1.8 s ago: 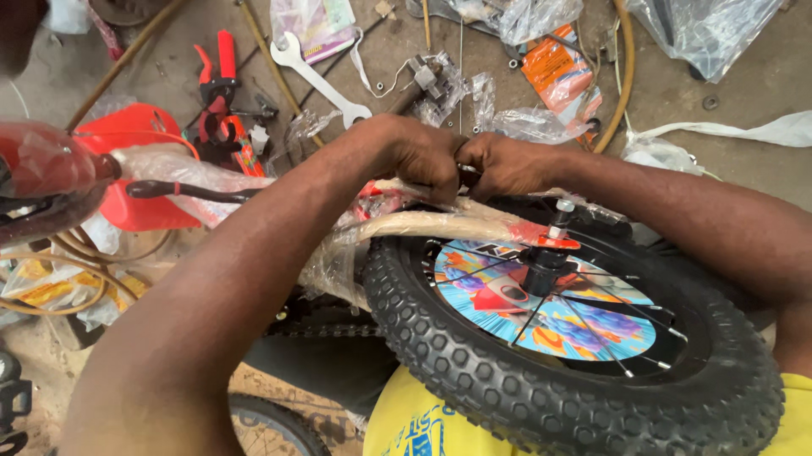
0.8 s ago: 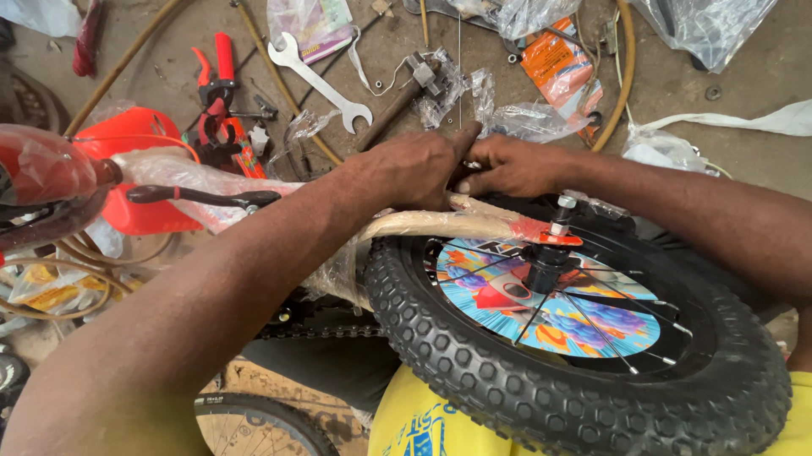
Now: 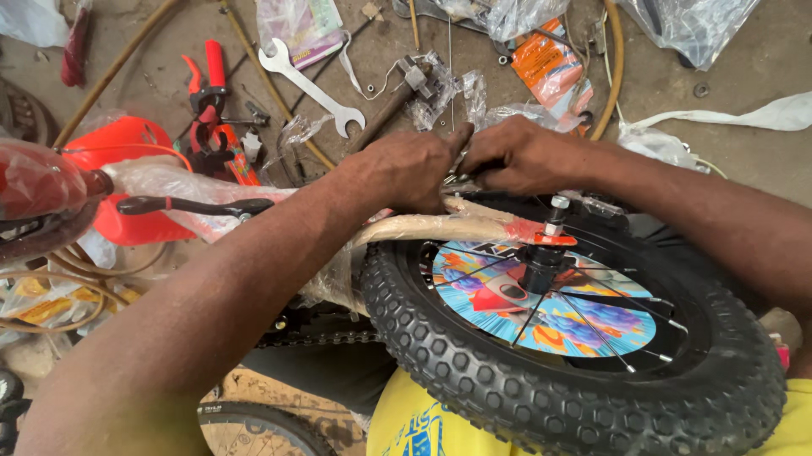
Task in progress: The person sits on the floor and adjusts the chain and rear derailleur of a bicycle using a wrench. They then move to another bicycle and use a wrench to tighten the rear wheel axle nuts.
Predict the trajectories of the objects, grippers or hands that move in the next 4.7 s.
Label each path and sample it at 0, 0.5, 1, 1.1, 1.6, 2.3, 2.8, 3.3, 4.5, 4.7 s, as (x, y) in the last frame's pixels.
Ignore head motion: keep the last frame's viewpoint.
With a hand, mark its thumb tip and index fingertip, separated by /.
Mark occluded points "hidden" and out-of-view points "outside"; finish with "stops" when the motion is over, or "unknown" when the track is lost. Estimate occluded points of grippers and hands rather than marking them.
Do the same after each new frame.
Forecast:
small red children's bicycle: (327, 253) (333, 254) (330, 252) (330, 252) (316, 233) (294, 268) (285, 202) (275, 149) (276, 164) (274, 161)
small open-ended steel wrench: (457, 170) (457, 176) (453, 167) (451, 165) (445, 154) outside hidden hidden hidden hidden
left hand: (442, 207)/(460, 122) (444, 212)/(468, 119) (446, 211)/(454, 137) (439, 207)/(458, 123) (441, 197)/(453, 159) (375, 259)/(344, 204) (264, 244)/(228, 231) (358, 239)/(365, 224) (352, 209)/(361, 213) (347, 205)/(351, 207)
right hand: (481, 183)/(463, 172) (486, 202)/(469, 197) (503, 203)/(480, 185) (475, 208)/(455, 195) (439, 177)/(440, 166) outside outside outside (526, 208)/(578, 182) (526, 197)/(577, 174)

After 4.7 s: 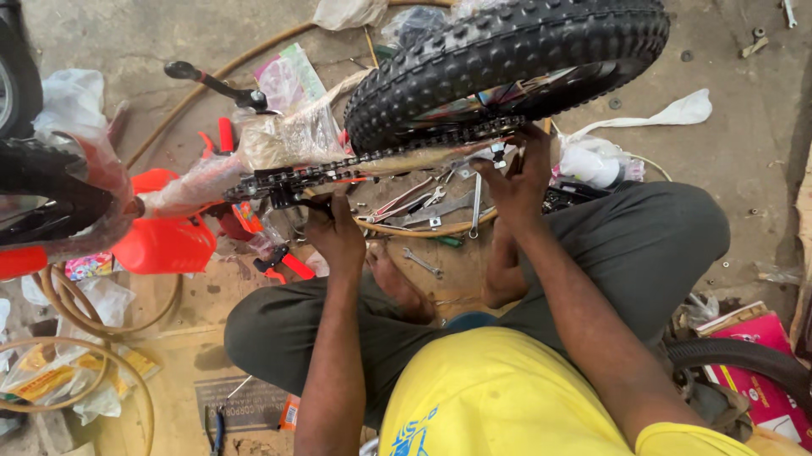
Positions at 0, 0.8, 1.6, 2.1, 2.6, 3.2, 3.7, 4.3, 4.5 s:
left hand: (337, 193)/(341, 198) (336, 196)/(352, 193) (290, 203)/(323, 206) (289, 209)/(252, 191) (227, 219)/(294, 211) (247, 203)/(294, 204) (316, 196)/(301, 203) (352, 184)/(373, 189) (313, 203)/(312, 201)
right hand: (476, 159)/(509, 132) (466, 156)/(489, 133) (470, 149)/(488, 143) (472, 146)/(487, 138) (472, 144)/(486, 134) (473, 148)/(487, 142) (469, 147)/(492, 138) (474, 146)/(500, 141) (473, 147)/(494, 139)

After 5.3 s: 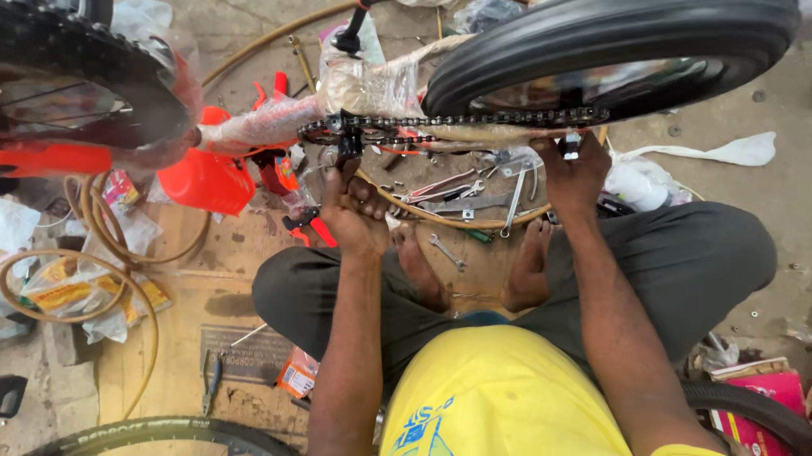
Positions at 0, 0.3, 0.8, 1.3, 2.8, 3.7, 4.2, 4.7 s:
left hand: (333, 176)/(358, 167) (286, 181)/(290, 150) (321, 181)/(295, 151) (285, 186)/(310, 174) (352, 182)/(322, 152) (338, 182)/(298, 150) (322, 168)/(303, 136) (310, 148)/(315, 142)

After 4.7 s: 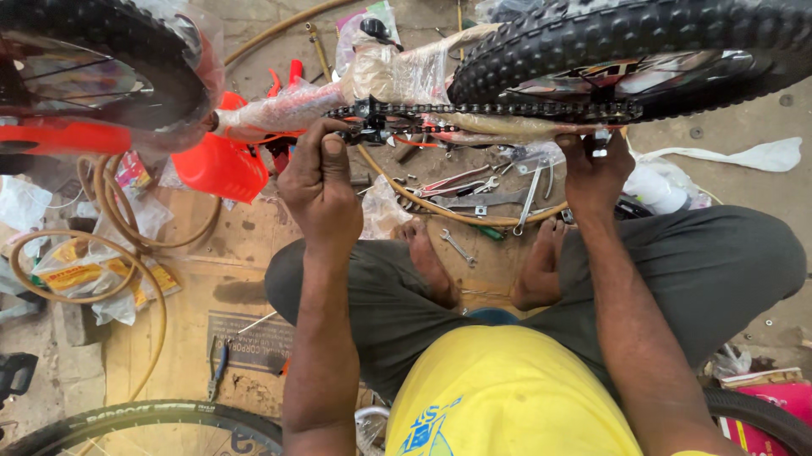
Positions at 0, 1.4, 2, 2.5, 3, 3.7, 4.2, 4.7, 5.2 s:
small red children's bicycle: (372, 86) (383, 120) (372, 106) (363, 100) (369, 105) (376, 89) (375, 90) (373, 84) (374, 92)
small open-ended steel wrench: hidden hidden hidden (618, 165) (459, 157) hidden hidden (584, 183) (597, 170)
left hand: (338, 131)/(342, 126) (372, 119)/(342, 149) (365, 127)/(332, 110) (365, 121)/(333, 125) (368, 124)/(339, 120) (368, 121)/(342, 127) (345, 128)/(321, 120) (384, 174)/(366, 160) (345, 147)/(331, 131)
right hand: (563, 133)/(584, 122) (560, 131)/(581, 122) (554, 132)/(576, 126) (574, 146)/(606, 137) (436, 146)/(431, 138) (419, 126)/(411, 122) (448, 145)/(441, 158) (553, 190)/(574, 193) (569, 168)/(595, 186)

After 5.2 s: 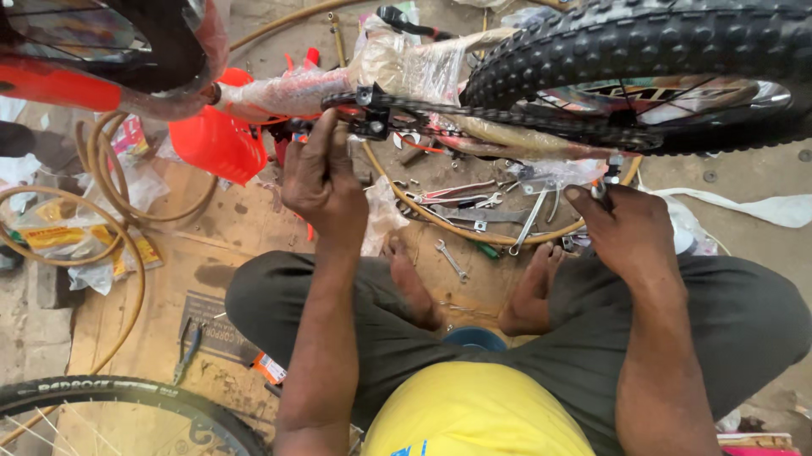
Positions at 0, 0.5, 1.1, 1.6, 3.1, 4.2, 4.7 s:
small open-ended steel wrench: (601, 196) (621, 185) (518, 221) hidden hidden hidden hidden
left hand: (338, 135)/(326, 115) (384, 153)/(375, 121) (407, 190)/(433, 187) (454, 192)/(467, 178) (360, 125)/(359, 116) (369, 125)/(365, 110) (370, 130)/(368, 118)
right hand: (572, 191)/(597, 213) (594, 178)/(613, 201) (505, 231)/(511, 208) (467, 233)/(459, 217) (403, 128)/(392, 132) (410, 136)/(398, 135) (407, 134)/(392, 130)

